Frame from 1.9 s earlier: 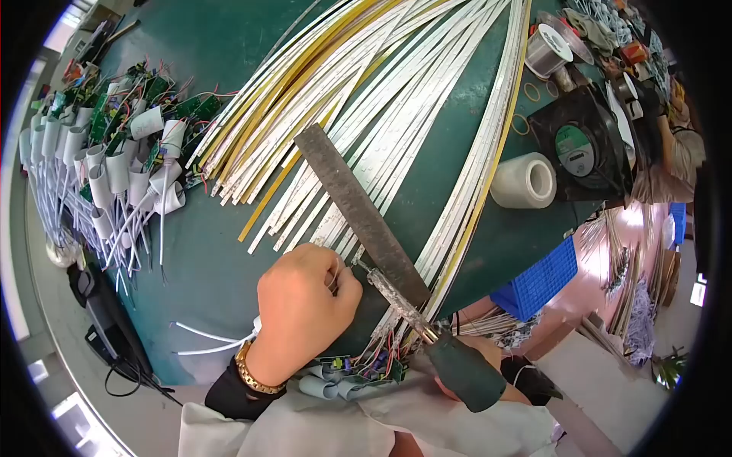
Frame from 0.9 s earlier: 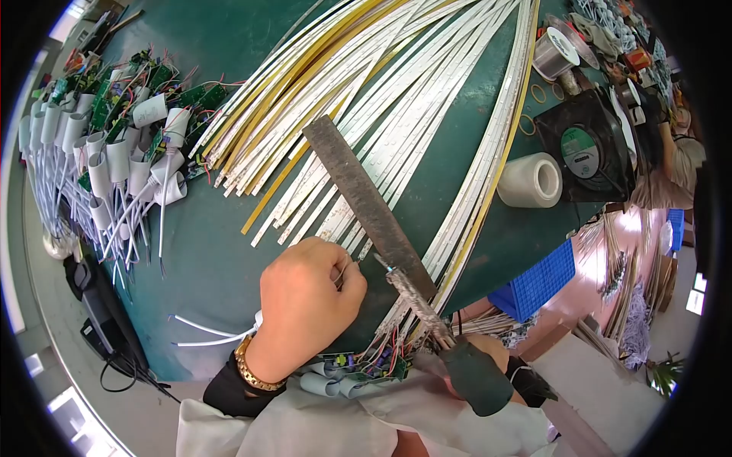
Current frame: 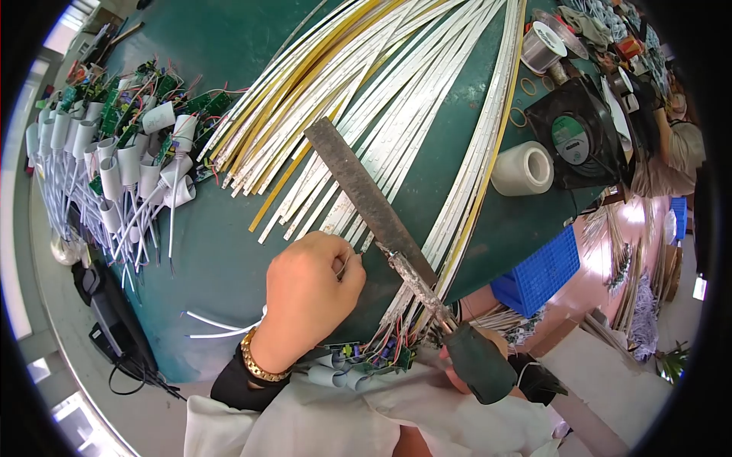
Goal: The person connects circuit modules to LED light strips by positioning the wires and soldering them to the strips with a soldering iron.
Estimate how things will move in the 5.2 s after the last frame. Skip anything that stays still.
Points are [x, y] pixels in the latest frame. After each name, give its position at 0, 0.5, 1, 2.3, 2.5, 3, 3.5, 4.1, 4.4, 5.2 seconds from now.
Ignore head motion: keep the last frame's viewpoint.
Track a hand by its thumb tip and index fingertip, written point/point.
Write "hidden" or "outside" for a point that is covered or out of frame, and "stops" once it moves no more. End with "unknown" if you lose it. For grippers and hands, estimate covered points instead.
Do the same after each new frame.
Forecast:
soldering iron with dark green handle: [455, 332] [455, 331] [444, 330] [437, 324] [436, 322] [448, 329] [448, 329] [462, 307] [450, 306] [439, 303]
circuit module with white cap and cable: [264, 312] [255, 326] [267, 311] [266, 305] [266, 302] [267, 299] [268, 297] [277, 300] [308, 321] [323, 327]
circuit module with white cap and cable: hidden hidden hidden hidden hidden hidden hidden hidden [297, 332] [294, 348]
long white LED strip: [412, 158] [412, 158] [412, 158] [412, 158] [412, 158] [412, 158] [412, 158] [429, 106] [451, 136] [439, 168]
left hand: [351, 261]/[343, 261] [350, 263]/[351, 254] [355, 255]/[342, 261] [351, 259]/[347, 259] [351, 256]/[347, 257] [354, 255]/[347, 260] [350, 254]/[345, 255] [359, 274]/[341, 271] [385, 342]/[380, 317] [136, 197]/[119, 174]
right hand: [442, 372]/[441, 352] [442, 371]/[439, 343] [431, 370]/[430, 344] [421, 371]/[435, 349] [430, 364]/[430, 345] [429, 367]/[434, 347] [434, 367]/[438, 349] [441, 350]/[442, 344] [437, 352]/[441, 327] [427, 345]/[428, 330]

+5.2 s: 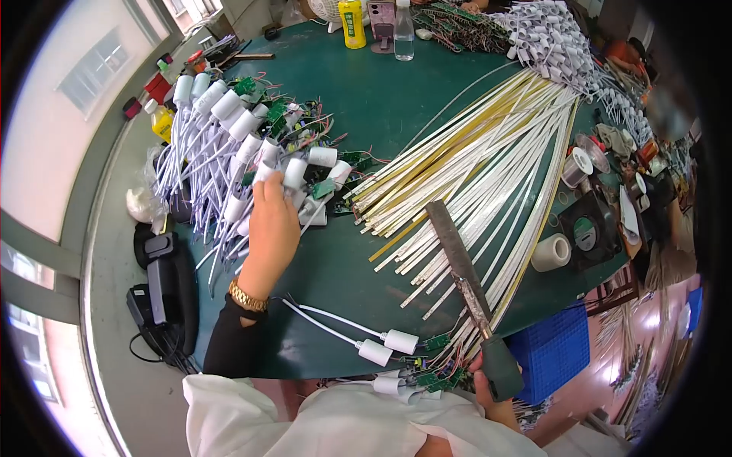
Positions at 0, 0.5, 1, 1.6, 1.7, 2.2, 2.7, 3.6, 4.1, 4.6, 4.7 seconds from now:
soldering iron with dark green handle: [488, 337] [485, 341] [478, 344] [476, 347] [478, 348] [481, 365] [467, 378] [470, 374] [474, 377] stops
circuit module with white cap and cable: [265, 175] [336, 303] [326, 312] [348, 317] [350, 320] stops
left hand: [283, 199]/[280, 174] [318, 314]/[327, 289] [385, 311]/[390, 303] [413, 320]/[412, 315] [416, 324]/[415, 321] stops
right hand: [475, 369]/[477, 359] [469, 368]/[472, 355] [464, 368]/[466, 361] [459, 375]/[466, 358] [460, 377]/[468, 358] [460, 400]/[469, 378] [469, 406]/[468, 394] [470, 406]/[476, 384] [474, 409]/[474, 390] stops

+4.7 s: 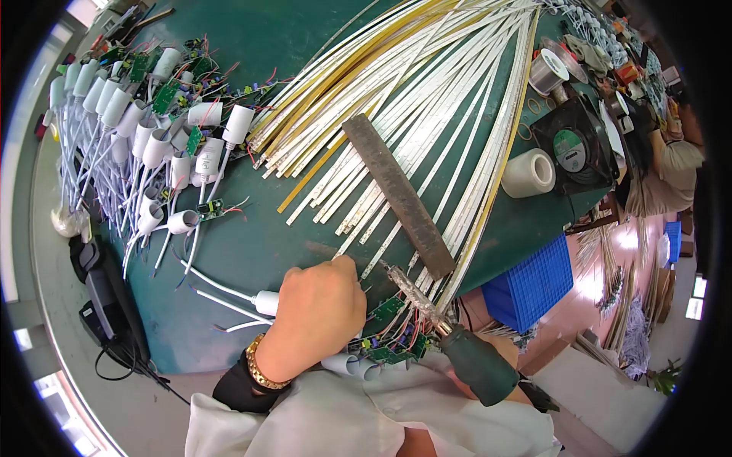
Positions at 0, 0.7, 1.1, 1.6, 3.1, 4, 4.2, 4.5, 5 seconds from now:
soldering iron with dark green handle: [448, 331] [450, 321] [448, 322] [438, 334] [454, 337] [457, 326] [454, 326] [445, 322] [433, 326]
right hand: [443, 373]/[446, 351] [454, 354]/[450, 345] [448, 361]/[442, 345] [438, 384]/[440, 359] [444, 375]/[444, 358] [437, 374]/[441, 349] [435, 371]/[440, 350] [432, 364]/[431, 348] [427, 369]/[428, 352]

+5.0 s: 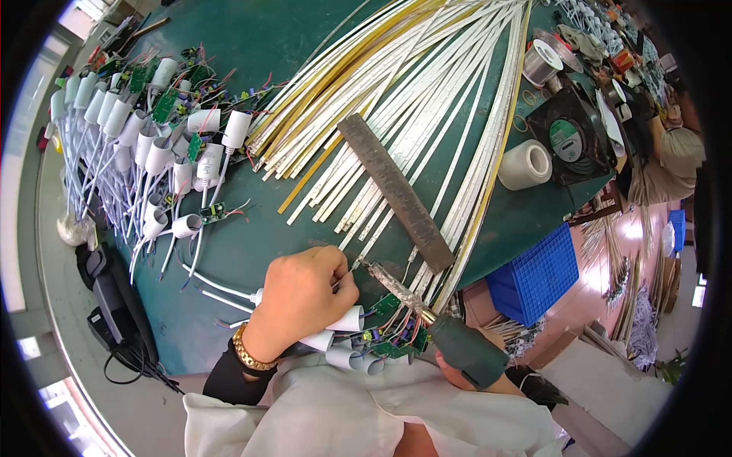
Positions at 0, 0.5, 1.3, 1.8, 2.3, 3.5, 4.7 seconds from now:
soldering iron with dark green handle: [436, 321] [436, 326] [444, 323] [452, 319] [470, 316] [456, 303] [438, 304]
circuit module with white cap and cable: [349, 320] [349, 320] [349, 320] [349, 320] [366, 339] [356, 340] [356, 340]
circuit module with white cap and cable: [258, 298] [258, 297] [258, 297] [260, 301] [290, 321] [303, 333] [303, 333]
circuit module with white cap and cable: [186, 225] [186, 225] [186, 225] [186, 225] [186, 225] [258, 302] [271, 289]
long white LED strip: [426, 160] [426, 160] [426, 160] [424, 159] [449, 172] [461, 157] [461, 157]
left hand: [344, 278]/[336, 275] [344, 279]/[337, 276] [343, 277]/[336, 277] [342, 280]/[337, 276] [369, 302]/[370, 277] [333, 254]/[335, 257] [347, 248]/[343, 250]
right hand: [431, 364]/[432, 347] [437, 359]/[435, 349] [441, 353]/[440, 340] [436, 357]/[439, 340] [448, 353]/[458, 336] [450, 334]/[452, 325] [431, 346]/[437, 326]

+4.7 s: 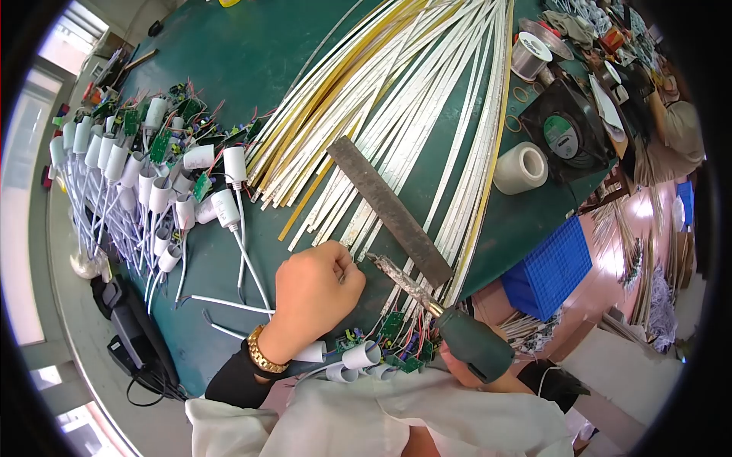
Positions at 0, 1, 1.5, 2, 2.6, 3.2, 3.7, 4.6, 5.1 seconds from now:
right hand: [438, 356]/[442, 337] [461, 346]/[457, 338] [443, 351]/[445, 336] [439, 346]/[442, 323] [443, 342]/[445, 323] [441, 343]/[444, 319] [448, 331]/[443, 317] [450, 326]/[446, 323] [446, 331]/[447, 319]

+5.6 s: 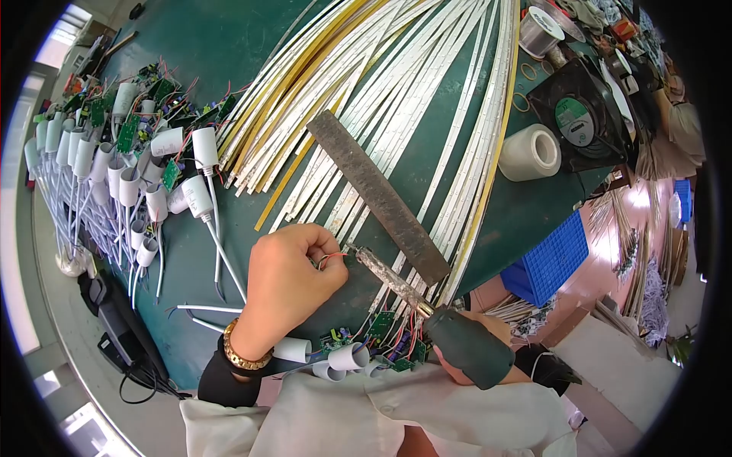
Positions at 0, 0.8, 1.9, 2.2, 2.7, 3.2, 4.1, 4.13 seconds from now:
soldering iron with dark green handle: [432, 313] [456, 295] [460, 299] [453, 301] [448, 304] [443, 304] [436, 314] [436, 314]
left hand: [330, 258]/[327, 256] [332, 261]/[329, 257] [327, 262]/[324, 258] [338, 269]/[336, 266] [337, 271]/[337, 268] [340, 269]/[338, 270] stops
right hand: [436, 355]/[429, 337] [446, 346]/[437, 327] [446, 347]/[449, 329] [441, 357]/[440, 368] [438, 355]/[439, 333] [461, 335]/[449, 333] [444, 351]/[437, 339] [443, 352]/[437, 339]

